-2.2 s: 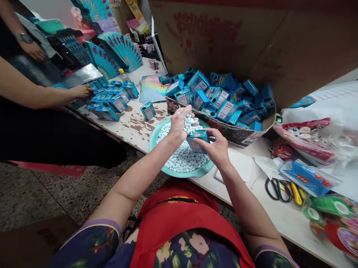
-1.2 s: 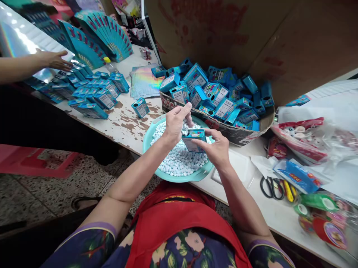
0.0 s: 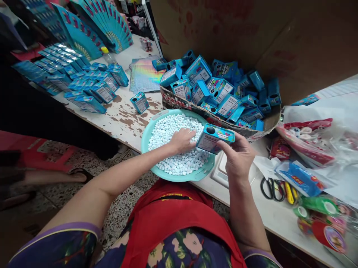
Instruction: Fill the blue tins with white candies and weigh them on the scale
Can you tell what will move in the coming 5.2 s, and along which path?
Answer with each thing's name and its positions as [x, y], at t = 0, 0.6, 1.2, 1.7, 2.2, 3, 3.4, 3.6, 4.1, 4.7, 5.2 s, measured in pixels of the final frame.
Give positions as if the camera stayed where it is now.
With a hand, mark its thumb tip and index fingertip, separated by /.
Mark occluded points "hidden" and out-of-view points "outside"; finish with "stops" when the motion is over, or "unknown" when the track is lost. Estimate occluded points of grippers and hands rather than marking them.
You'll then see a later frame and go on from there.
blue candy tin: [215, 139] [196, 141] [193, 140] [193, 139] [197, 141] [200, 139] [197, 137] [195, 139] [220, 145] [246, 160] [246, 160]
left hand: [196, 141]/[193, 137] [194, 106]/[186, 108] [194, 103]/[186, 110] [195, 99]/[188, 109] [202, 104]/[194, 115] [211, 111]/[202, 123] [191, 100]/[184, 114] [202, 105]/[194, 118] [189, 126]/[186, 128] [178, 143]/[183, 137] [184, 128]/[180, 130]
right hand: [214, 140]/[222, 131] [193, 142]/[201, 134] [190, 139]/[197, 132] [191, 139]/[198, 131] [193, 141]/[200, 134] [197, 139]/[204, 131] [198, 141]/[204, 132] [193, 142]/[200, 133] [222, 149]/[230, 140] [258, 160]/[276, 155] [223, 106]/[232, 99]

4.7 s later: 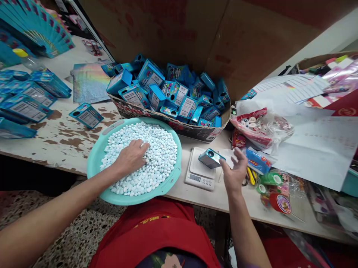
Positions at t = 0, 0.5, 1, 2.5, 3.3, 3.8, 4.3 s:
blue candy tin: [211, 159] [211, 159] [211, 159] [165, 145] [79, 116] [72, 126] [66, 135]
blue candy tin: [188, 106] [188, 106] hidden [238, 197] [238, 197] [238, 197] [213, 165]
left hand: [142, 157]/[148, 148] [142, 140]/[140, 142] [143, 140]/[144, 140] [152, 134]/[155, 134] [71, 123]/[51, 107] unknown
right hand: [219, 156]/[233, 149] [184, 109]/[190, 102] unknown

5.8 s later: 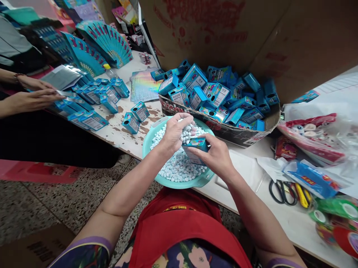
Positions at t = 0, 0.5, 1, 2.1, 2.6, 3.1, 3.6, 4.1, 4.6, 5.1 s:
blue candy tin: [196, 150] [197, 147] [199, 148] [217, 149] [199, 148] [197, 146] [199, 146] [198, 146] [203, 146] [210, 146]
left hand: [196, 116]/[189, 116] [199, 112]/[192, 120] [201, 112]/[194, 121] [194, 144]/[192, 143] [186, 111]/[186, 121] [194, 111]/[187, 123] [202, 112]/[193, 121] [202, 111]/[193, 120] [210, 114]/[199, 121] [199, 124]/[197, 124]
right hand: [188, 147]/[194, 139] [190, 148]/[196, 141] [192, 149]/[197, 140] [212, 152]/[219, 142] [193, 151]/[200, 142] [191, 150]/[198, 141] [192, 151]/[198, 141] [191, 149]/[197, 140] [194, 149]/[200, 140] [206, 149]/[212, 139]

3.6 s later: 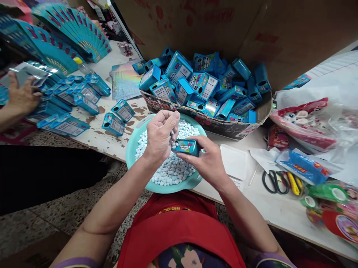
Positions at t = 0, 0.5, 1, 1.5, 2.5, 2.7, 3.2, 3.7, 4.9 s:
blue candy tin: [186, 147] [185, 147] [190, 147] [198, 146] [244, 156] [244, 156] [244, 156] [244, 156] [215, 157]
left hand: [182, 109]/[174, 120] [182, 109]/[173, 119] [191, 112]/[181, 120] [183, 123]/[182, 122] [185, 158]/[179, 146] [183, 155]/[179, 148] [178, 146]/[175, 145] [166, 131]/[167, 133] [220, 119]/[217, 127]
right hand: [177, 154]/[184, 142] [176, 152]/[182, 141] [180, 151]/[185, 141] [193, 150]/[199, 138] [244, 157]/[252, 151] [261, 162]/[271, 155] [275, 177]/[277, 176] [253, 169]/[264, 161] [215, 166]/[221, 155]

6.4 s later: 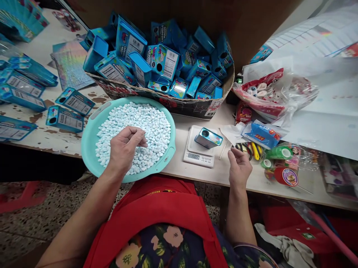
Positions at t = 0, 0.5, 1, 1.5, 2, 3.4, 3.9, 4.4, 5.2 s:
blue candy tin: [208, 138] [201, 130] [176, 126] [210, 138] [209, 137] [80, 106] stops
blue candy tin: [167, 62] [167, 62] [167, 62] [167, 62] [167, 62] [167, 62] [165, 65] [193, 62] [146, 144]
left hand: [144, 132]/[144, 135] [151, 115]/[159, 119] [155, 119]/[156, 116] [145, 127]/[147, 121] [145, 129]/[147, 126] [79, 107]/[68, 100] [125, 142]/[116, 129] [148, 130]/[142, 124] [103, 94]/[118, 105]
right hand: [230, 152]/[232, 149] [197, 136]/[203, 127] [174, 132]/[175, 120] [208, 140]/[215, 133] [236, 146]/[236, 143] [212, 117]/[215, 113] [163, 63]/[152, 58] [181, 66]/[197, 49] [127, 142]/[141, 130]

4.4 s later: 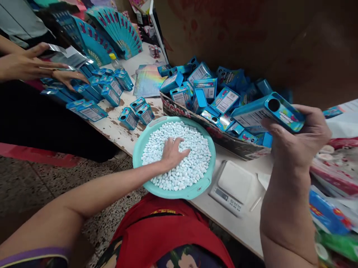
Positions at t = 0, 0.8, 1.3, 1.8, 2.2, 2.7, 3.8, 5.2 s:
blue candy tin: [267, 115] [189, 167] [191, 160] [192, 157] [195, 161] [194, 159] [206, 168] [190, 155]
left hand: [187, 150]/[182, 142] [183, 121]/[184, 128] [191, 121]/[185, 126] [194, 121]/[187, 126] [200, 123]/[194, 127] [202, 125]/[196, 130] [187, 139]/[180, 144] [192, 117]/[184, 126]
right hand: [259, 119]/[278, 108] [179, 161]/[189, 153] [181, 159]/[189, 149] [182, 157]/[191, 146] [183, 162]/[192, 150] [184, 159]/[193, 148] [198, 170]/[208, 158] [181, 158]/[190, 145]

